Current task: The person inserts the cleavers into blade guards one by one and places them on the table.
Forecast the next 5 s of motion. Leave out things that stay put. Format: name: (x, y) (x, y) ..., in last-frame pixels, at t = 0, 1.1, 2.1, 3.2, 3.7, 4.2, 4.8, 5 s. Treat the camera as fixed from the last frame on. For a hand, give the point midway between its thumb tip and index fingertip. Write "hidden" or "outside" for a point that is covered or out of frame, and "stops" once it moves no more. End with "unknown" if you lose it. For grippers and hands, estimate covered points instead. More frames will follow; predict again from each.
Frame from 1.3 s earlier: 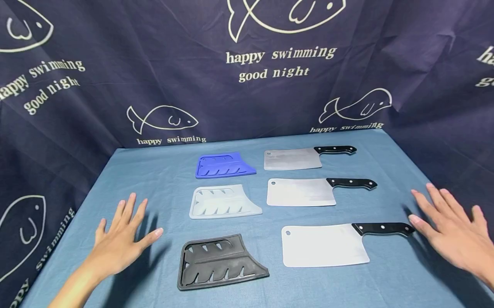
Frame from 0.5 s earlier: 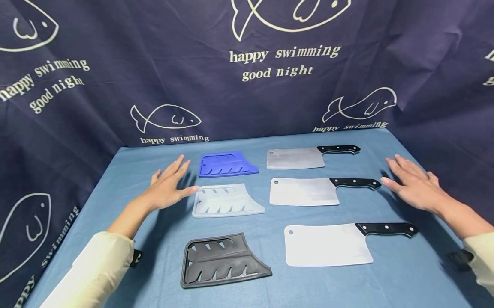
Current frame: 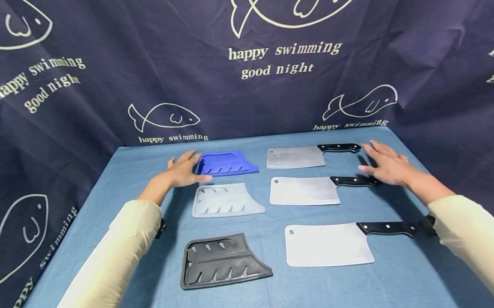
blue blade guard: (225, 163) (225, 163) (232, 162) (230, 159) (233, 158) stops
black-handled steel cleaver: (309, 156) (309, 156) (305, 155) (320, 143) (329, 148) stops
left hand: (210, 165) (222, 165) (230, 163) (228, 161) (229, 159) stops
right hand: (365, 155) (342, 149) (337, 147) (363, 132) (377, 136) stops

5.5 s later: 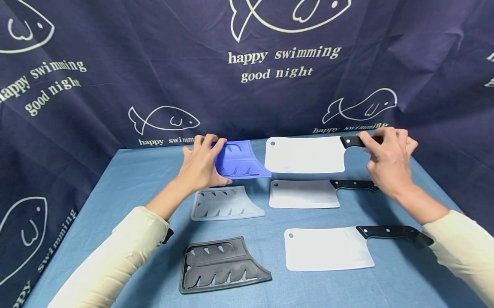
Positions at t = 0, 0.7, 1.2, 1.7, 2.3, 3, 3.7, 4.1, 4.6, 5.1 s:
blue blade guard: (238, 160) (254, 162) (264, 160) (263, 159) (264, 157) (262, 155) (259, 160) (254, 164) stops
black-handled steel cleaver: (324, 154) (301, 157) (288, 151) (287, 152) (287, 150) (283, 149) (277, 154) (273, 157) stops
left hand: (233, 161) (251, 162) (259, 161) (258, 160) (261, 157) (260, 155) (257, 161) (253, 164) (253, 164) (251, 161)
right hand: (372, 140) (343, 145) (320, 145) (317, 144) (315, 142) (306, 141) (300, 147) (295, 152) (294, 153) (305, 151)

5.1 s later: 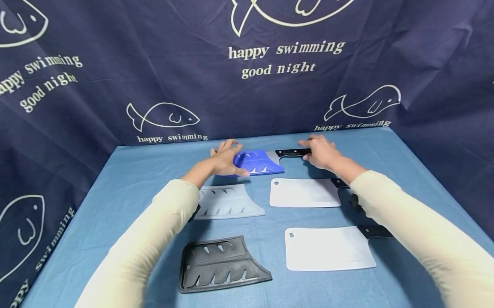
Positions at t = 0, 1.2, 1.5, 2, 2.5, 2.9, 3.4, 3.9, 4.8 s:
translucent white blade guard: (225, 201) (225, 201) (225, 201) (225, 201) (228, 202) (229, 202) (230, 201) (232, 187) (231, 181)
black-handled steel cleaver: (320, 192) (320, 192) (320, 192) (320, 192) (321, 192) (321, 192) (323, 184) (328, 168) (330, 170)
left hand: (251, 159) (226, 195) (231, 199) (232, 202) (232, 203) (232, 204) (233, 203) (233, 188) (232, 182)
right hand: (306, 149) (352, 181) (351, 183) (350, 185) (351, 182) (353, 182) (361, 177) (370, 162) (378, 160)

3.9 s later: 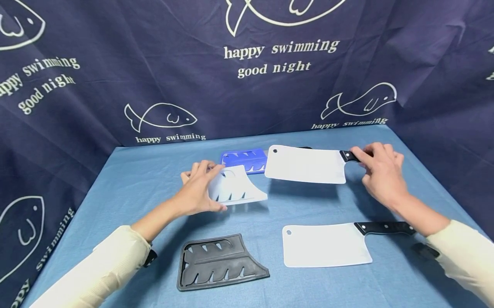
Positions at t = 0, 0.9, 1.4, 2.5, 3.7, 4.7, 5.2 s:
translucent white blade guard: (229, 186) (227, 180) (227, 181) (257, 184) (256, 184) (256, 198) (255, 199)
black-handled steel cleaver: (324, 166) (325, 168) (325, 171) (281, 181) (280, 180) (276, 194) (274, 196)
left hand: (230, 187) (229, 181) (227, 181) (259, 184) (259, 186) (260, 200) (259, 202)
right hand: (366, 160) (373, 157) (374, 157) (322, 166) (315, 166) (304, 181) (301, 185)

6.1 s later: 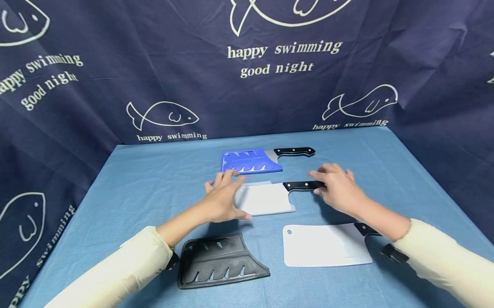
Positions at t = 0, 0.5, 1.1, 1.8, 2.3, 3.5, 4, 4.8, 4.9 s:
black blade guard: (220, 260) (220, 260) (220, 260) (220, 260) (225, 259) (230, 230) (230, 224) (229, 218) (229, 218)
black-handled steel cleaver: (343, 244) (343, 244) (343, 244) (343, 244) (343, 243) (349, 220) (349, 219) (354, 218) (354, 218)
left hand: (254, 198) (240, 207) (227, 241) (230, 260) (229, 259) (231, 230) (233, 224) (233, 219) (233, 219)
right hand: (316, 182) (342, 195) (370, 218) (369, 230) (370, 229) (385, 207) (390, 206) (404, 207) (405, 207)

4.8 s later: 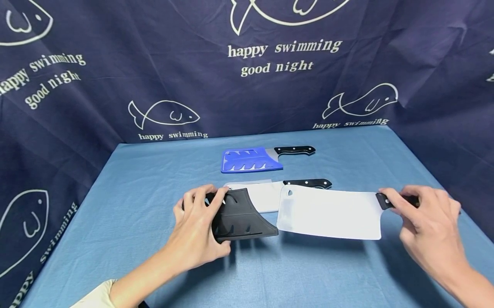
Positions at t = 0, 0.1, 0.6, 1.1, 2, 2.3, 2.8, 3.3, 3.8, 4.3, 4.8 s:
black blade guard: (229, 215) (229, 215) (231, 215) (241, 217) (241, 214) (246, 223) (244, 219) (244, 218) (259, 221) (267, 217) (266, 218)
black-handled steel cleaver: (353, 215) (353, 215) (347, 217) (326, 216) (327, 210) (324, 217) (313, 217) (312, 212) (302, 216) (297, 209) (295, 210)
left hand: (233, 216) (233, 216) (235, 217) (244, 217) (243, 216) (248, 222) (246, 219) (246, 219) (261, 221) (268, 217) (267, 218)
right hand: (402, 204) (403, 204) (396, 207) (371, 204) (371, 194) (365, 198) (353, 207) (352, 198) (338, 208) (328, 207) (326, 204)

